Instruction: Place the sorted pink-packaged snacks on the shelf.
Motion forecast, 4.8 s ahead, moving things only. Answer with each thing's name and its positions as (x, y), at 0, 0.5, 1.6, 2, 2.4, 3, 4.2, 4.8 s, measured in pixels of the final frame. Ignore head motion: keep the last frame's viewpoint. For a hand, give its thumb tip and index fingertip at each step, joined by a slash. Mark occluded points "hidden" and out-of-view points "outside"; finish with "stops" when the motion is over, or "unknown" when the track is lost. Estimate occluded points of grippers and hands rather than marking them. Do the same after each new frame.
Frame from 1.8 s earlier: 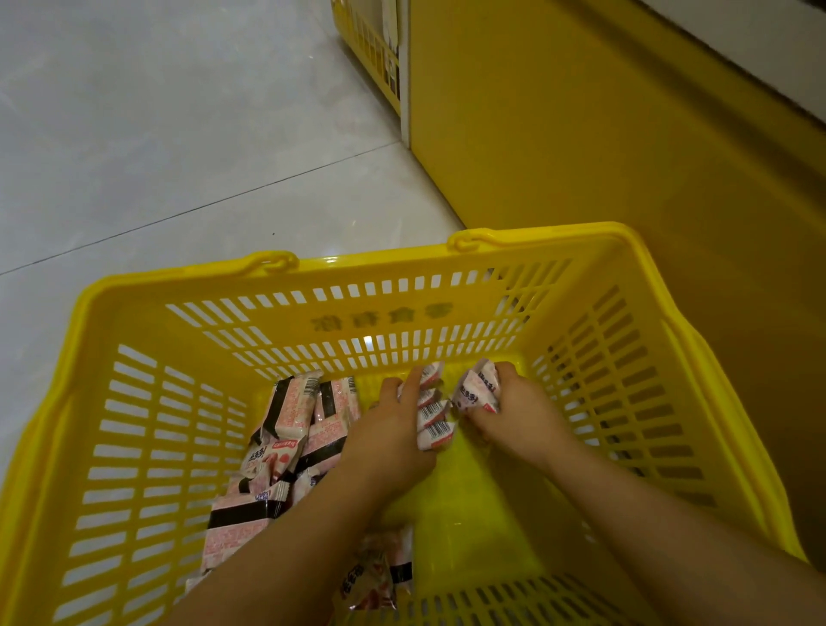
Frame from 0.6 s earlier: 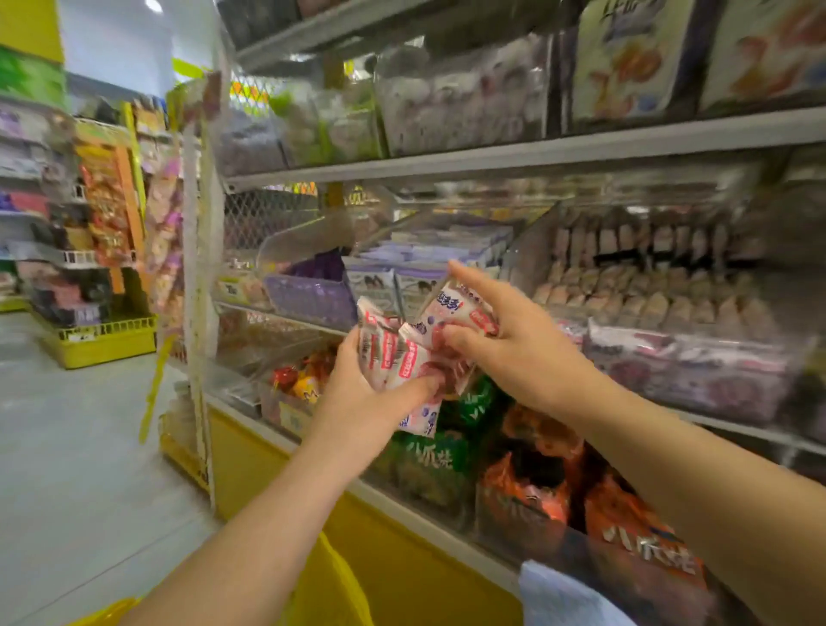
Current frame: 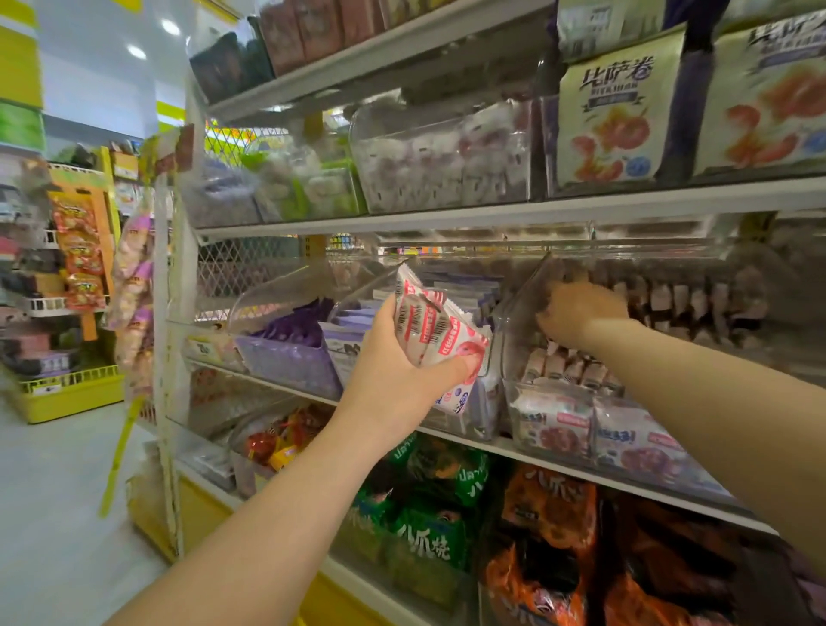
bunch of pink snack packets: (436, 336) (440, 312) (653, 350) (632, 349) (623, 322) (605, 322) hidden hidden
left hand: (478, 352)/(404, 282) (476, 329)/(407, 262) (645, 386)/(659, 287) (639, 368)/(626, 326) (626, 344)/(617, 293) (598, 339)/(595, 281) (288, 523)/(304, 508) outside
right hand: (538, 307)/(548, 281) (535, 317)/(535, 295) (689, 361)/(630, 273) (656, 368)/(603, 317) (637, 327)/(629, 312) (615, 327)/(612, 299) (340, 517)/(333, 506) outside

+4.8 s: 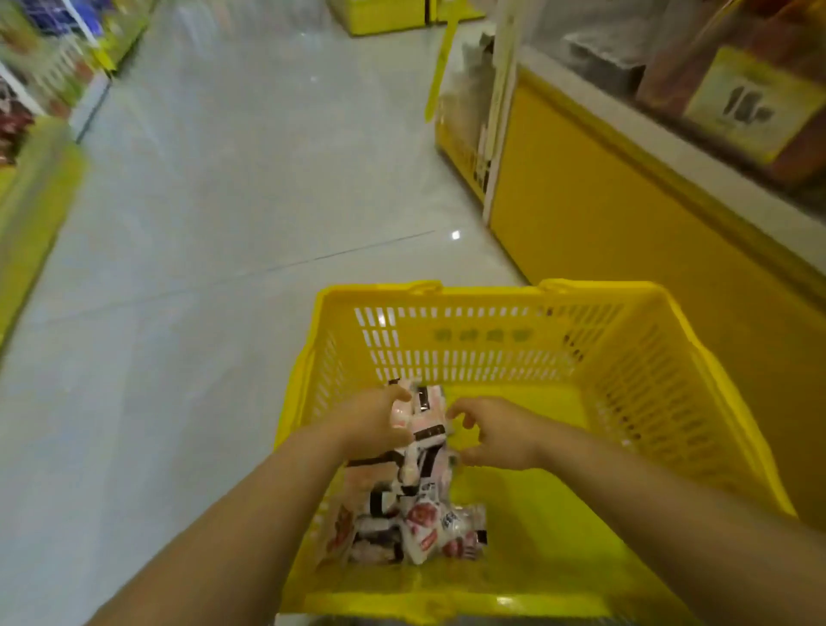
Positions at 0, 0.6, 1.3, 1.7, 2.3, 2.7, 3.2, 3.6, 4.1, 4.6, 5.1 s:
bunch of pink snack packets: hidden hidden (528, 449) (529, 449) (534, 455) (537, 465) (520, 447) (497, 449) (484, 453) (522, 437) (556, 409)
pink snack packet: hidden hidden (486, 422) (493, 415) (476, 435) (487, 449) (505, 406) hidden hidden hidden hidden
left hand: (414, 432)/(410, 390) (411, 480)/(410, 449) (485, 418)/(487, 401) (488, 412)/(487, 383) (467, 412)/(478, 392) (491, 447)/(490, 401) (510, 408)/(503, 397) (472, 419)/(475, 417) (424, 490)/(431, 465) (430, 490)/(433, 482) (504, 403)/(495, 398)
right hand: (451, 454)/(444, 409) (414, 495)/(415, 459) (528, 454)/(541, 441) (502, 430)/(504, 402) (548, 460)/(536, 453) (552, 473)/(524, 420) (529, 454)/(523, 424) (510, 464)/(502, 427) (487, 472)/(476, 421) (515, 458)/(527, 428) (539, 429)/(559, 405)

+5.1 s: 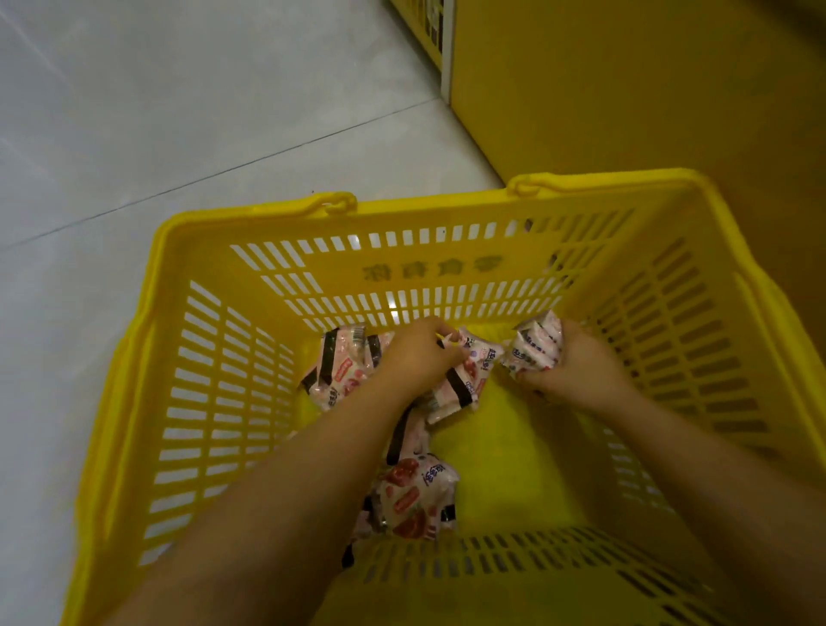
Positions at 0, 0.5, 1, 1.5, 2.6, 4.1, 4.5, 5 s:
bunch of pink snack packets: (537, 345) (536, 351) (533, 360) (541, 346) (555, 326) (555, 364) (551, 364) (504, 433)
bunch of pink snack packets: (465, 368) (464, 354) (465, 360) (491, 374) (477, 386) (505, 417) (501, 422) (471, 365)
left hand: (469, 344)/(458, 338) (488, 389)/(481, 362) (463, 368)/(448, 312) (476, 373)/(457, 338) (430, 480)/(437, 459) (499, 435)/(508, 356) (492, 423)/(499, 368) (471, 369)/(466, 315)
right hand: (515, 372)/(540, 338) (516, 375)/(547, 340) (515, 387)/(546, 350) (522, 369)/(550, 333) (529, 348)/(572, 316) (533, 381)/(570, 345) (531, 383)/(567, 342) (514, 461)/(497, 404)

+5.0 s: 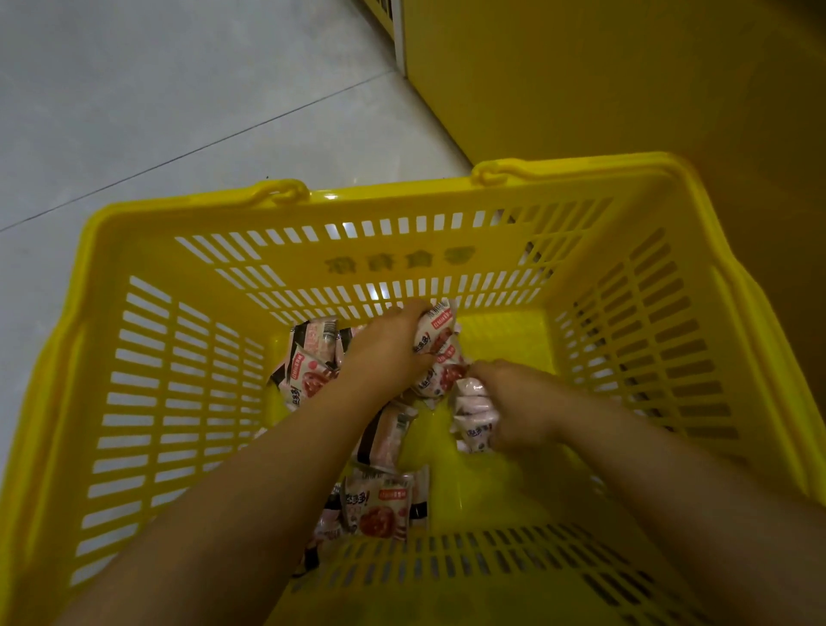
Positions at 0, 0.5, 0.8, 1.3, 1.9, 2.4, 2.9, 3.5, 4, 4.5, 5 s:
bunch of pink snack packets: (474, 414) (470, 417) (468, 411) (471, 408) (492, 345) (545, 289) hidden hidden hidden hidden hidden
bunch of pink snack packets: (436, 348) (441, 355) (443, 363) (442, 357) (449, 353) (435, 297) hidden hidden hidden hidden hidden
left hand: (436, 352)/(429, 297) (439, 342)/(449, 299) (432, 350)/(447, 308) (440, 388)/(436, 308) (448, 369)/(437, 303) (470, 320)/(428, 265) unknown
right hand: (484, 441)/(466, 385) (482, 439)/(454, 382) (477, 435)/(449, 373) (481, 427)/(459, 374) (479, 367)/(507, 300) (507, 319)/(569, 243) unknown

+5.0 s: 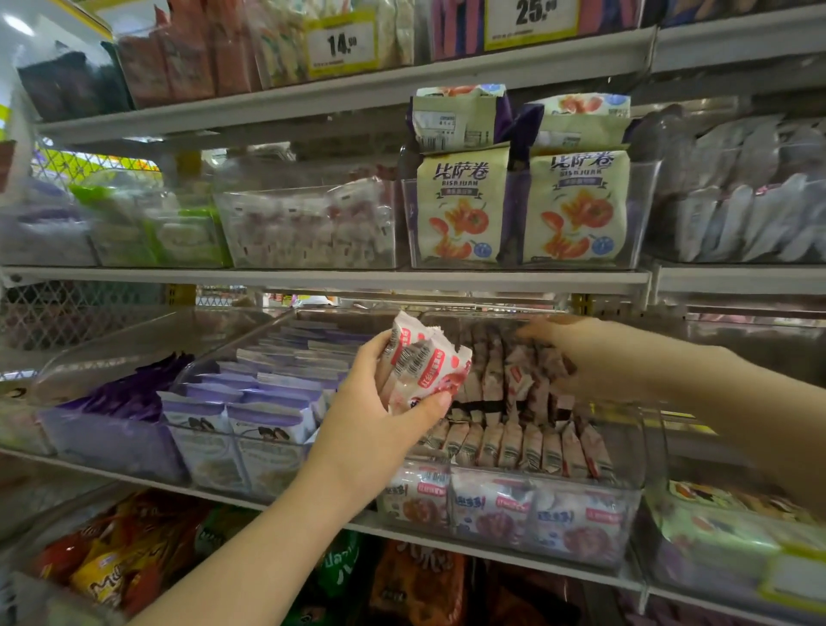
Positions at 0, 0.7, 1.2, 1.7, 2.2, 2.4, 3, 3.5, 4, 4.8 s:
bunch of pink snack packets: (422, 365) (494, 393) (493, 378) (450, 386) (443, 380) (440, 373) (412, 408) (418, 416) hidden hidden
pink snack packet: hidden hidden (566, 396) (565, 347) (576, 363) (548, 351) hidden hidden hidden hidden
left hand: (444, 400)/(408, 338) (529, 401)/(487, 362) (522, 388)/(491, 360) (446, 397)/(442, 362) (435, 392)/(439, 356) (428, 379)/(450, 354) (388, 391)/(421, 367) (409, 434)/(449, 380) (394, 405)/(441, 388) (398, 426)/(401, 383)
right hand: (549, 380)/(508, 321) (501, 432)/(489, 386) (555, 414)/(540, 356) (559, 349)/(558, 309) (568, 362)/(568, 358) (554, 347)/(554, 346) (411, 431)/(408, 387) (504, 409)/(487, 374) (533, 398)/(521, 371) (418, 418)/(412, 400)

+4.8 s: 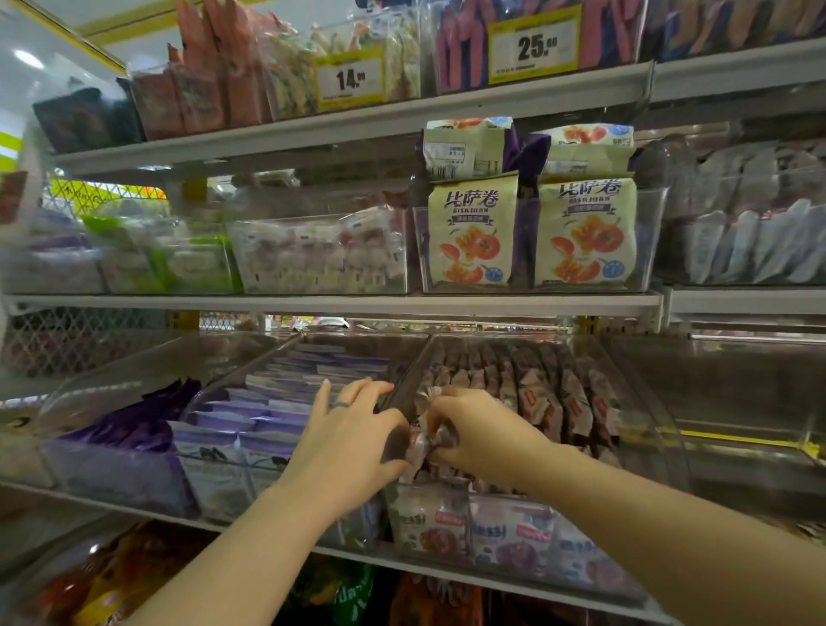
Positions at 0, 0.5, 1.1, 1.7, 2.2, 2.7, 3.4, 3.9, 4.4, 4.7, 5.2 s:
pink snack packet: (429, 443) (614, 400) (583, 388) hidden hidden hidden hidden hidden hidden hidden hidden
pink snack packet: hidden hidden (418, 460) (425, 465) (432, 469) (423, 408) (418, 426) hidden hidden hidden hidden
left hand: (412, 453)/(413, 408) (491, 416)/(506, 376) (571, 411)/(554, 388) (539, 417)/(538, 376) (420, 459)/(434, 446) (416, 439)/(421, 392) (394, 437)/(401, 394) outside outside outside outside
right hand: (432, 444)/(426, 425) (600, 387)/(582, 377) (578, 388)/(570, 378) (586, 400)/(584, 403) (432, 480)/(417, 444) (403, 432)/(404, 384) (430, 441)/(406, 407) outside outside outside outside

